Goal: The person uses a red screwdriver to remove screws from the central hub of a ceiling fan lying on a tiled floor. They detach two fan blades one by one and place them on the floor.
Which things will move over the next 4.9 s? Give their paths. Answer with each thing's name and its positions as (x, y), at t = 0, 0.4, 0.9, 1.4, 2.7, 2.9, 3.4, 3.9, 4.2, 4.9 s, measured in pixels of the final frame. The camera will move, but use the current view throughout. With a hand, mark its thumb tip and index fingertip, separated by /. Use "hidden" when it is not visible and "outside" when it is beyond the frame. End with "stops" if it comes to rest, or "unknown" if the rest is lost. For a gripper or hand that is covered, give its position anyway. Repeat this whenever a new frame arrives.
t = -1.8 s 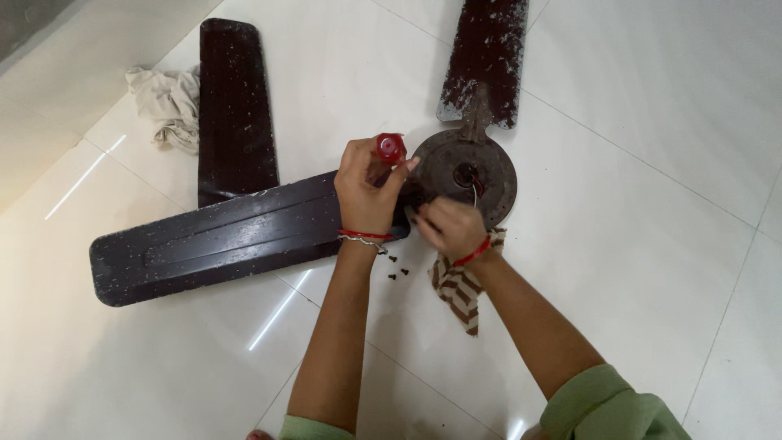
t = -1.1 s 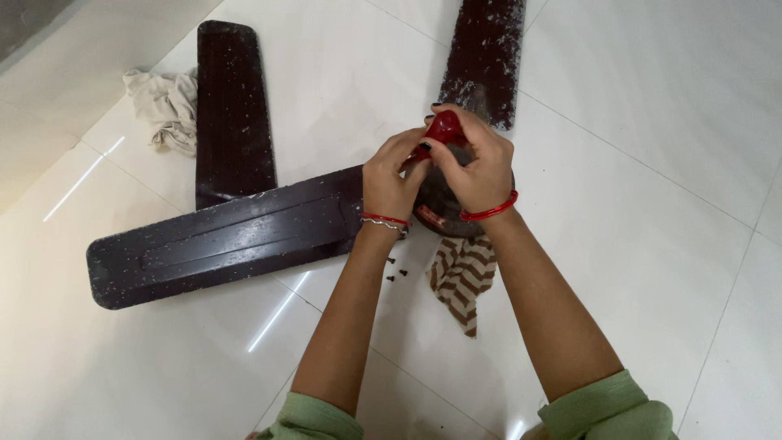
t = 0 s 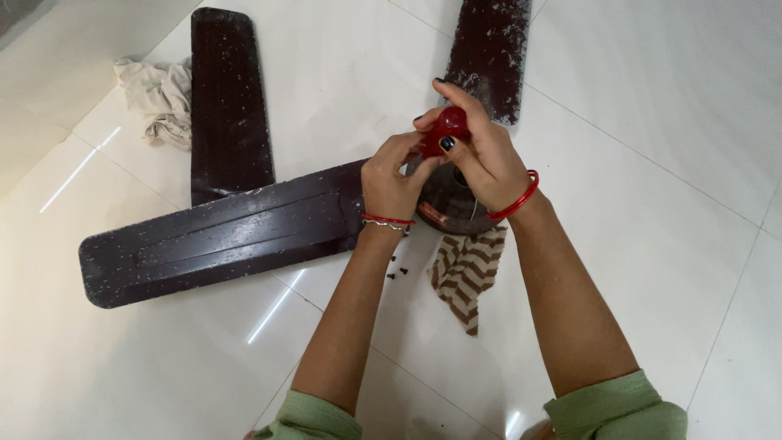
right hand: (446, 140)/(440, 85) (445, 138)/(438, 83) (432, 151)/(425, 80) (414, 138)/(419, 89) (422, 131)/(427, 88) (424, 132)/(429, 88) (421, 131)/(426, 88) (420, 132)/(428, 88) (422, 129)/(428, 86) (424, 126)/(430, 84)

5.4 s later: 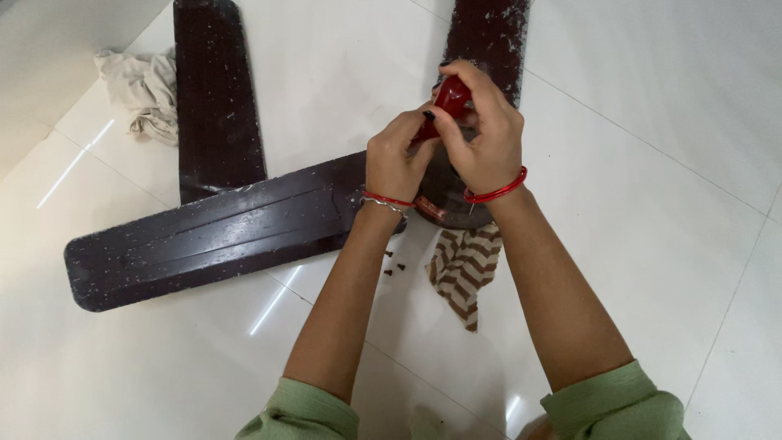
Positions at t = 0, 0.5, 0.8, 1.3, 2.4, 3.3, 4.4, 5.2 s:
red-handled screwdriver: (442, 110) (446, 109) (446, 114) (444, 122) (444, 122) (431, 121) stops
dark brown fan blade: (232, 231) (232, 231) (232, 231) (243, 229) (259, 232) stops
left hand: (437, 136)/(430, 111) (436, 143)/(434, 103) (440, 145)/(434, 102) (396, 243)/(386, 158) (447, 144)/(454, 101) (430, 144)/(433, 97) (433, 142)/(423, 114) (435, 139)/(430, 83)
right hand: (433, 106)/(448, 66) (442, 106)/(446, 64) (442, 113)/(446, 75) (448, 122)/(431, 86) (443, 121)/(419, 88) (438, 119)/(418, 90) (420, 120)/(414, 96) (439, 122)/(423, 78)

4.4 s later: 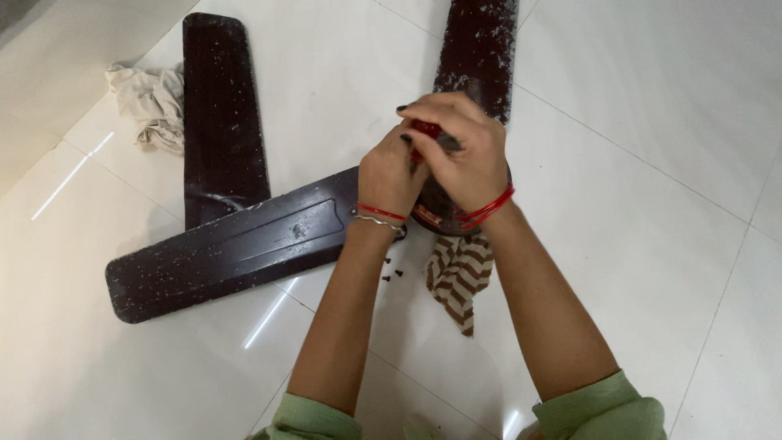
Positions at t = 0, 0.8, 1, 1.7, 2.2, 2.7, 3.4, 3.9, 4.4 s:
red-handled screwdriver: (422, 136) (418, 132) (401, 138) (436, 126) (438, 125) (438, 129) stops
left hand: (428, 152)/(417, 127) (428, 150)/(422, 96) (412, 155)/(400, 121) (421, 156)/(426, 97) (431, 151)/(435, 129) (434, 151)/(438, 128) stops
right hand: (413, 133)/(407, 110) (431, 134)/(415, 92) (421, 157)/(403, 110) (429, 119)/(432, 87) (430, 114)/(443, 86) (433, 113)/(448, 87) stops

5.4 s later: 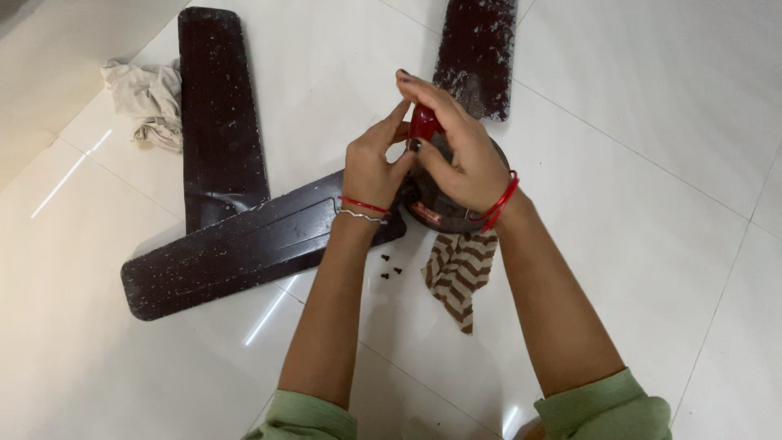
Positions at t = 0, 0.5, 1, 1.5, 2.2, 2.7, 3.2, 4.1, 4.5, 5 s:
red-handled screwdriver: (422, 127) (405, 138) (415, 134) (414, 130) (395, 137) (417, 150) (405, 147) (404, 138) (300, 143) (296, 149)
left hand: (414, 153)/(407, 96) (413, 161)/(405, 140) (419, 158)/(415, 120) (418, 153)/(412, 107) (412, 141)/(395, 124) (424, 155)/(415, 129) (410, 148)/(403, 128) (428, 157)/(401, 125) (323, 133)/(308, 123) (316, 140)/(303, 130)
right hand: (426, 145)/(408, 88) (412, 156)/(390, 92) (423, 142)/(400, 88) (429, 137)/(414, 81) (396, 162)/(386, 104) (405, 161)/(387, 116) (405, 163)/(381, 106) (425, 121)/(416, 91) (401, 174)/(398, 166) (394, 209)/(387, 205)

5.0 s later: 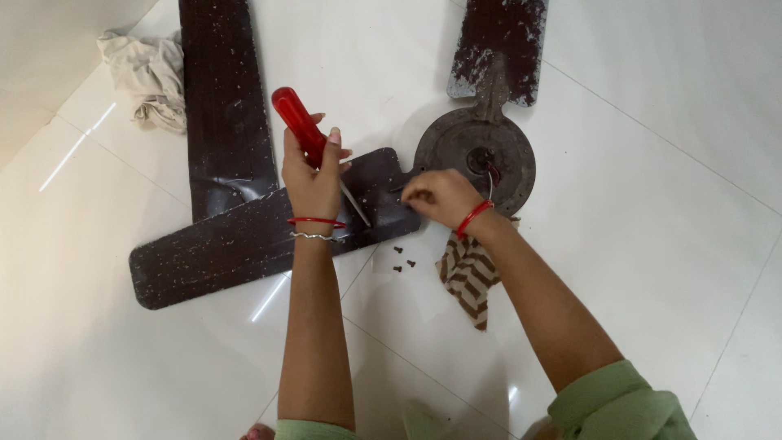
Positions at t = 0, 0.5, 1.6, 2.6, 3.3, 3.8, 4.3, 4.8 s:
red-handled screwdriver: (312, 141) (309, 144) (288, 136) (285, 136) (412, 175) (398, 188) (384, 167) (365, 157)
dark brown fan blade: (271, 232) (271, 232) (269, 223) (283, 85) (281, 129) stops
round fan hub with chipped blade: (477, 163) (477, 163) (477, 163) (477, 163) (475, 166) (475, 164) (483, 156) (478, 147)
small dark screw: (404, 200) (394, 248) stops
left hand: (335, 132)/(319, 118) (331, 128)/(315, 111) (309, 123)/(295, 104) (312, 120)/(293, 93) (423, 182)/(394, 147) (409, 203)/(405, 172) (408, 171)/(394, 138) (394, 153)/(387, 142)
right hand: (413, 204)/(406, 200) (403, 257)/(403, 253) (372, 173)/(371, 145) (332, 200)/(324, 173) (442, 183)/(502, 164) (475, 172)/(497, 146) (477, 145)/(522, 109) (482, 137)/(481, 128)

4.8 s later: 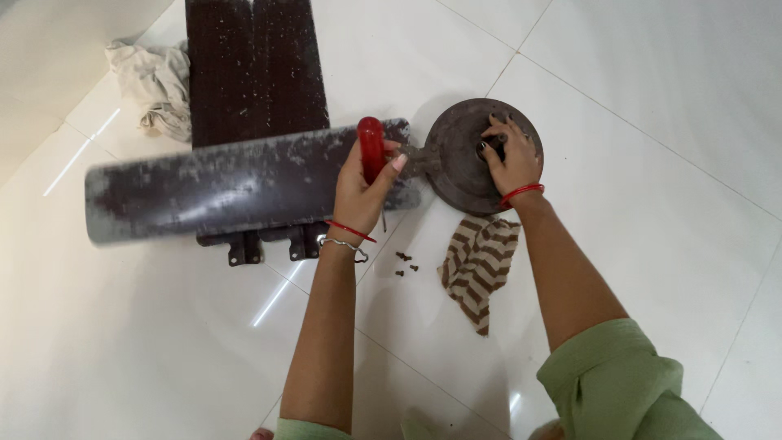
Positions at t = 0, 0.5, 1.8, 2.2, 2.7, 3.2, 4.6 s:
red-handled screwdriver: (374, 163) (375, 149) (437, 148) (437, 146) (436, 147) (438, 149) (445, 148)
round fan hub with chipped blade: (483, 156) (461, 170) (459, 205) stops
left hand: (402, 159)/(395, 150) (396, 140)/(393, 130) (436, 169)/(436, 134) (438, 166)/(432, 128) (440, 163)/(429, 131) (443, 162)/(429, 134) (449, 164)/(436, 126)
right hand: (486, 147)/(486, 138) (460, 163)/(461, 155) (438, 147)/(424, 118) (444, 147)/(422, 113) (449, 159)/(415, 106) (454, 166)/(415, 112) (466, 154)/(425, 114)

